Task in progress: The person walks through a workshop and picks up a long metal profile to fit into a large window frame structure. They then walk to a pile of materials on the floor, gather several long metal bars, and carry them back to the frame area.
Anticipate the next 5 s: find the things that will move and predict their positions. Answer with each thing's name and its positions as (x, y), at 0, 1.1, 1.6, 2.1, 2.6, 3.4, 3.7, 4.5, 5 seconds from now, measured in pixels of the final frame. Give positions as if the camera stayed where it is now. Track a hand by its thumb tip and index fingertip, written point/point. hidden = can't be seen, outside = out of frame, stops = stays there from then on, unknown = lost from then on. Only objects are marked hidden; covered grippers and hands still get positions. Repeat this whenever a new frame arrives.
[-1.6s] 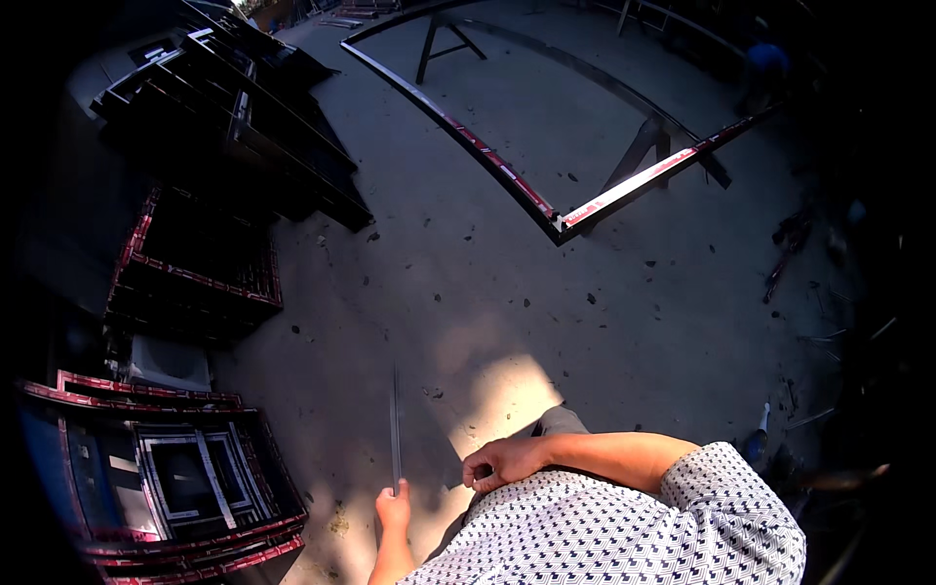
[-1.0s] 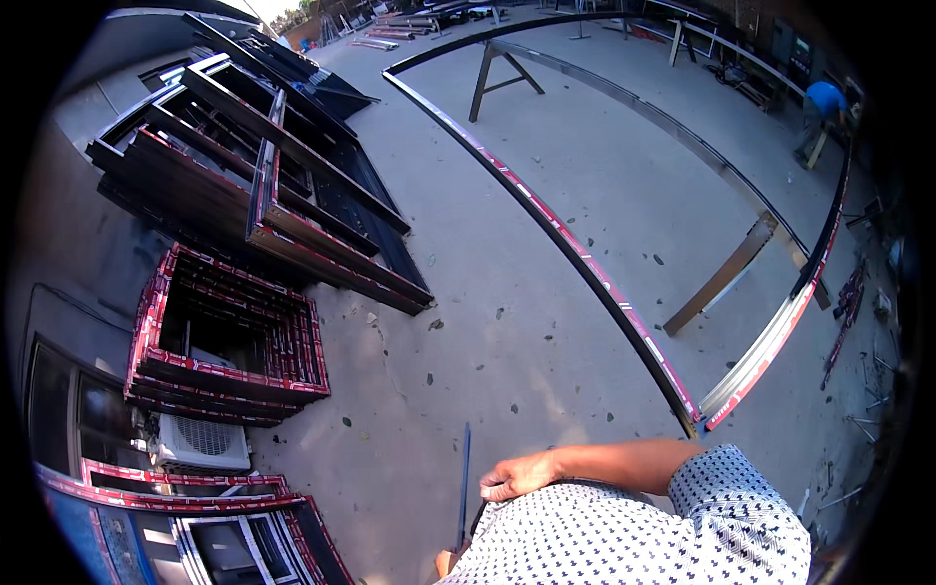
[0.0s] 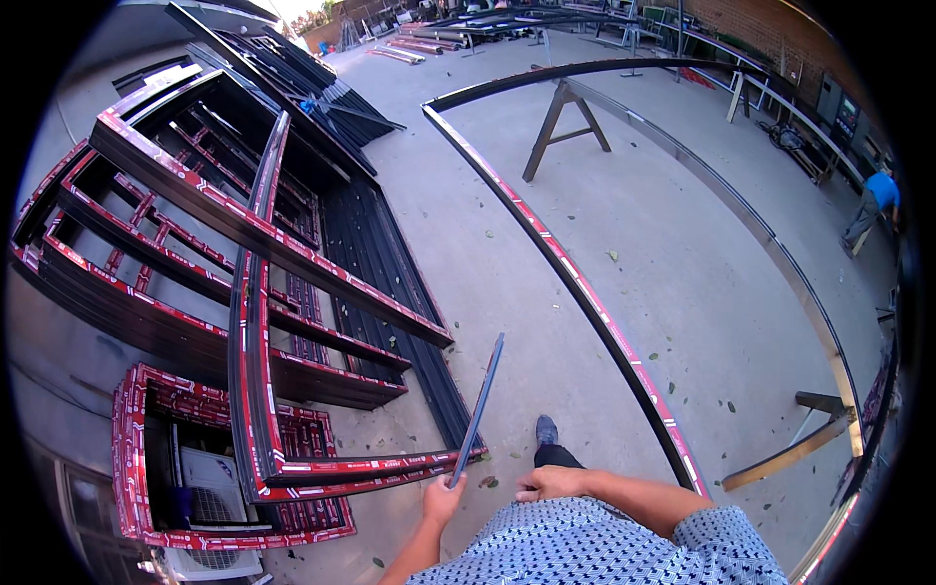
short gray metal profile strip with red film: (475, 420) (402, 209) (382, 212) (372, 162) (376, 140) (407, 107) (422, 79) (404, 84) (398, 65)
left hand: (464, 478)/(454, 487) (392, 231)/(388, 248) (378, 223)/(374, 238) (365, 171)/(361, 182) (366, 147)/(360, 155) (398, 110)/(390, 117) (412, 82)/(406, 88) (409, 83)/(405, 87) (397, 67)/(394, 70)
right hand: (514, 498)/(525, 496) (396, 201)/(401, 217) (380, 164)/(383, 176) (368, 129)/(368, 138) (370, 109)/(370, 116) (410, 72)/(409, 78) (417, 62)/(417, 67) (418, 52)/(418, 55) (423, 50)/(425, 53)

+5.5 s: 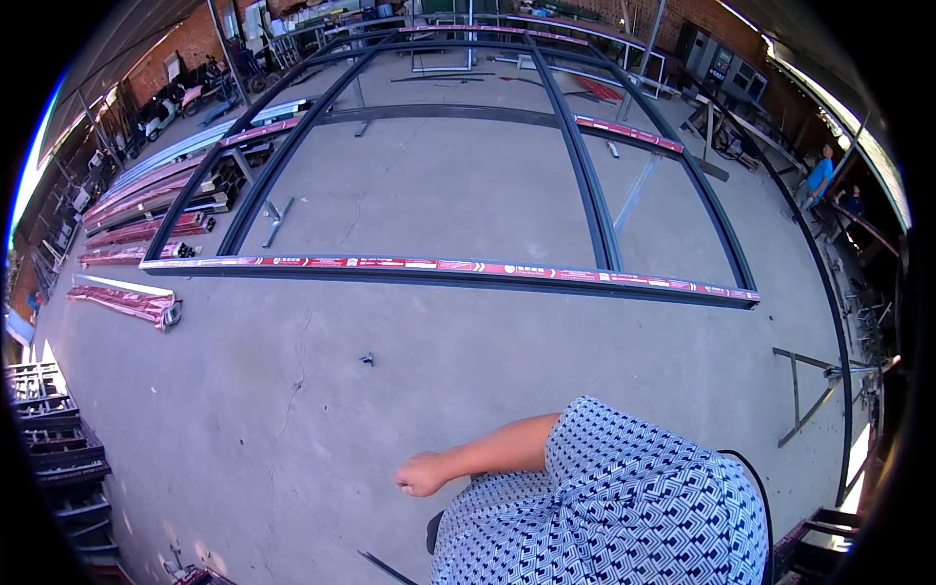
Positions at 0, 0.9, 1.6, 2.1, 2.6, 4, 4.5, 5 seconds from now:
short gray metal profile strip with red film: (392, 572) (173, 425) (140, 358) (127, 325) (135, 297) (193, 157) (204, 156) (209, 159)
left hand: (408, 576)/outside (181, 460)/(184, 470) (136, 397)/(136, 398) (120, 343)/(116, 342) (127, 316)/(124, 322) (188, 171)/(188, 179) (196, 173)/(196, 178) (197, 183)/(198, 187)
right hand: (408, 490)/(410, 488) (172, 403)/(174, 401) (134, 350)/(134, 341) (135, 311)/(135, 309) (137, 240)/(141, 235) (217, 153)/(230, 165) (225, 151)/(231, 173) (228, 153)/(234, 176)

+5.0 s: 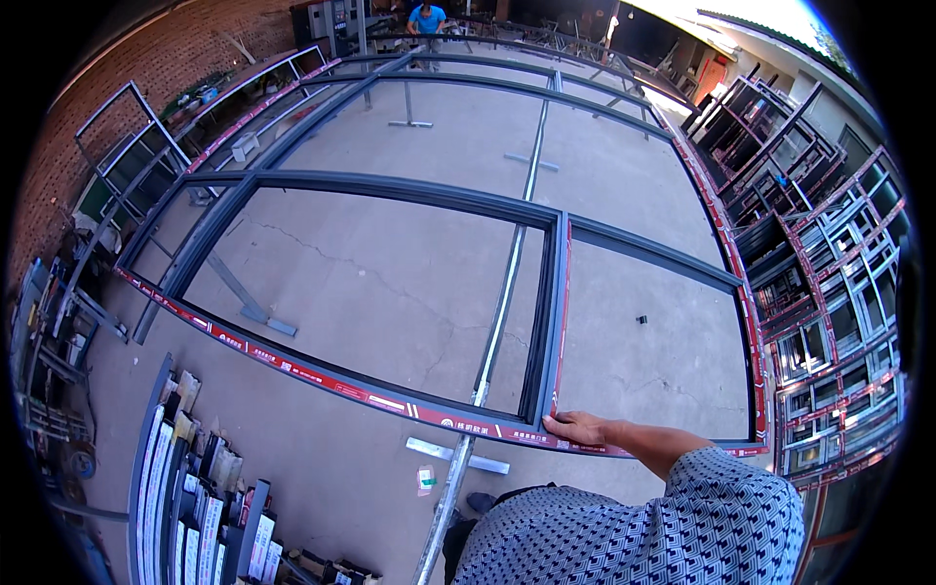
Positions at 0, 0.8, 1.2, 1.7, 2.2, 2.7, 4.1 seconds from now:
short gray metal profile strip with red film: outside (318, 578) (374, 560) (386, 539) (368, 577) (301, 575) (203, 372)
left hand: outside outside (412, 567)/(419, 569) (417, 550)/(420, 552) outside outside (189, 415)/(182, 416)
right hand: (543, 419)/(555, 424) (547, 416)/(561, 426) (555, 417)/(569, 425) (550, 406)/(564, 426) (558, 397)/(572, 407) (569, 403)/(581, 394) (295, 341)/(299, 317)

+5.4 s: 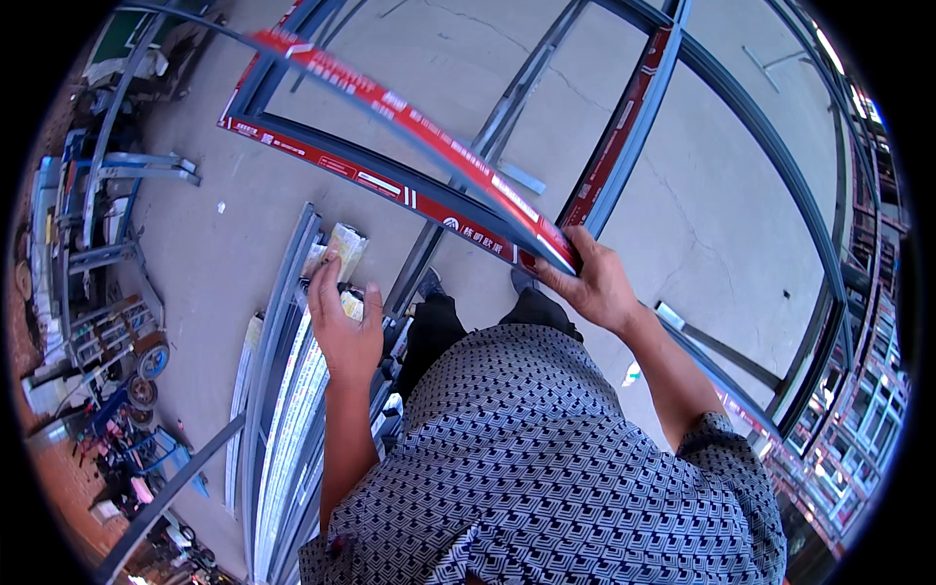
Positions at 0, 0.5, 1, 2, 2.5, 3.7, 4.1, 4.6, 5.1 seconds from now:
short gray metal profile strip with red film: (439, 143) (546, 149) (435, 72) (325, 18) (298, 38) (283, 57) (281, 58) (284, 56) (289, 33)
left hand: (372, 289)/(339, 261) (395, 308)/(388, 294) (286, 197)/(283, 186) (275, 81)/(271, 92) (259, 68)/(276, 80) (275, 86)/(287, 81) (276, 86)/(287, 81) (283, 91)/(287, 83) (271, 85)/(279, 83)
right hand: (540, 263)/(561, 248) (548, 225)/(547, 249) (448, 151)/(451, 181) (329, 44)/(327, 71) (293, 47)/(300, 75) (278, 47)/(295, 71) (277, 46)/(295, 74) (277, 48)/(295, 79) (269, 55)/(288, 82)

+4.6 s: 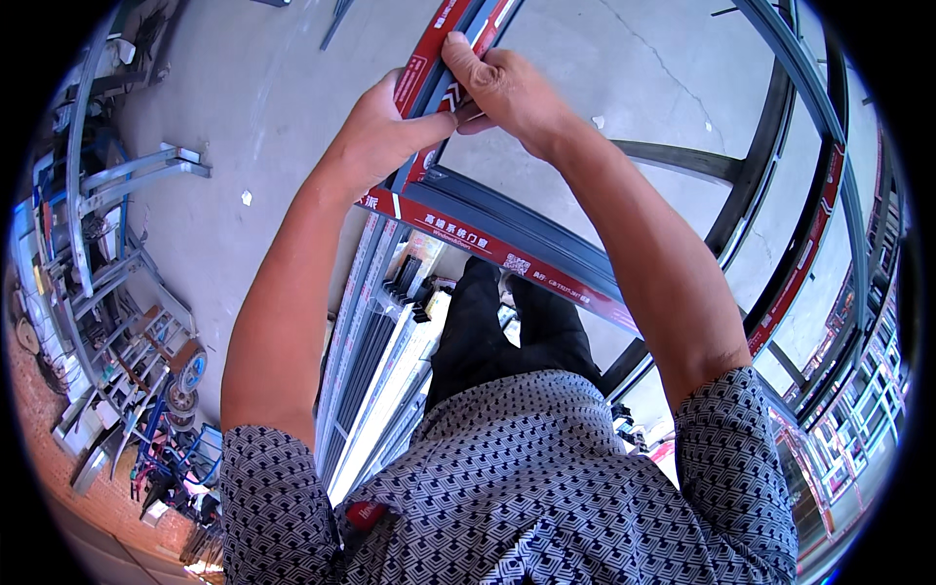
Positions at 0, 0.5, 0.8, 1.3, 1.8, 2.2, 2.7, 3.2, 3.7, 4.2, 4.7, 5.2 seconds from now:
short gray metal profile strip with red film: (471, 58) (449, 29) (454, 38) (479, 40) (504, 29) (499, 29) (506, 26) (496, 29) (468, 17) outside stops
left hand: (455, 120)/(433, 89) (440, 110)/(424, 91) (443, 112)/(420, 94) (439, 129)/(425, 104) (445, 140)/(423, 120) (439, 144)/(418, 123) (439, 146)/(421, 123) (447, 116)/(428, 100) (435, 98)/(421, 91) (550, 159)/(537, 96) (659, 280)/(631, 256) (669, 281)/(653, 253)
right hand: (449, 35)/(451, 85) (416, 40)/(434, 87) (422, 40)/(432, 87) (448, 15)/(463, 70) outside outside outside (477, 15)/(491, 56) (651, 283)/(652, 284) (630, 357)/(650, 349) (610, 439)/(612, 433) (619, 442)/(615, 427)

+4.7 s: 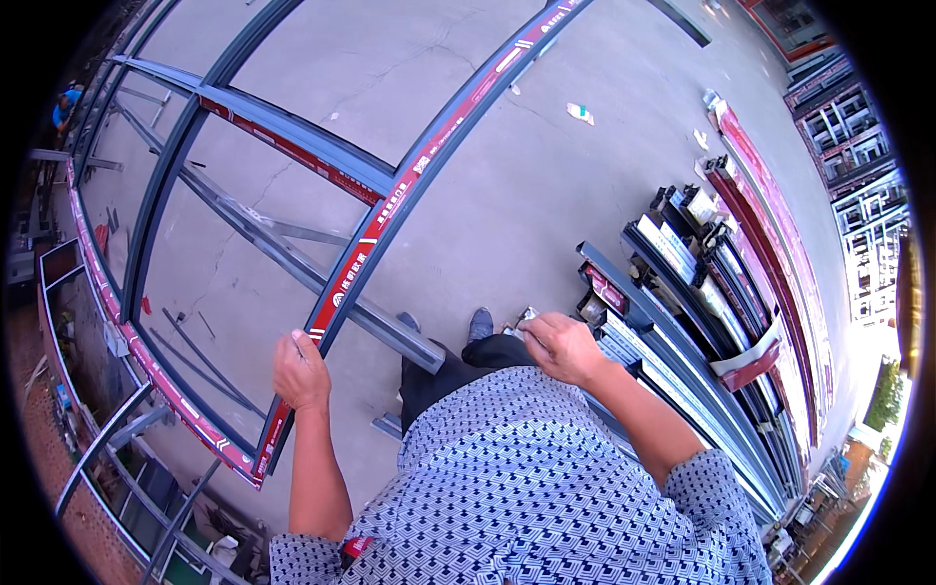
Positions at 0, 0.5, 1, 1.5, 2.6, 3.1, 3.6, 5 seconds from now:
left hand: (298, 332)/(300, 344) (298, 322)/(296, 323) (353, 195)/(331, 225) (357, 166)/(310, 199) outside outside outside outside
right hand: (529, 339)/(527, 331) (522, 336)/(524, 323) (572, 219)/(572, 219) (610, 123)/(589, 125) (721, 78)/(714, 80) (730, 59)/(721, 60) (730, 47)/(727, 53) (693, 4)/(693, 11)

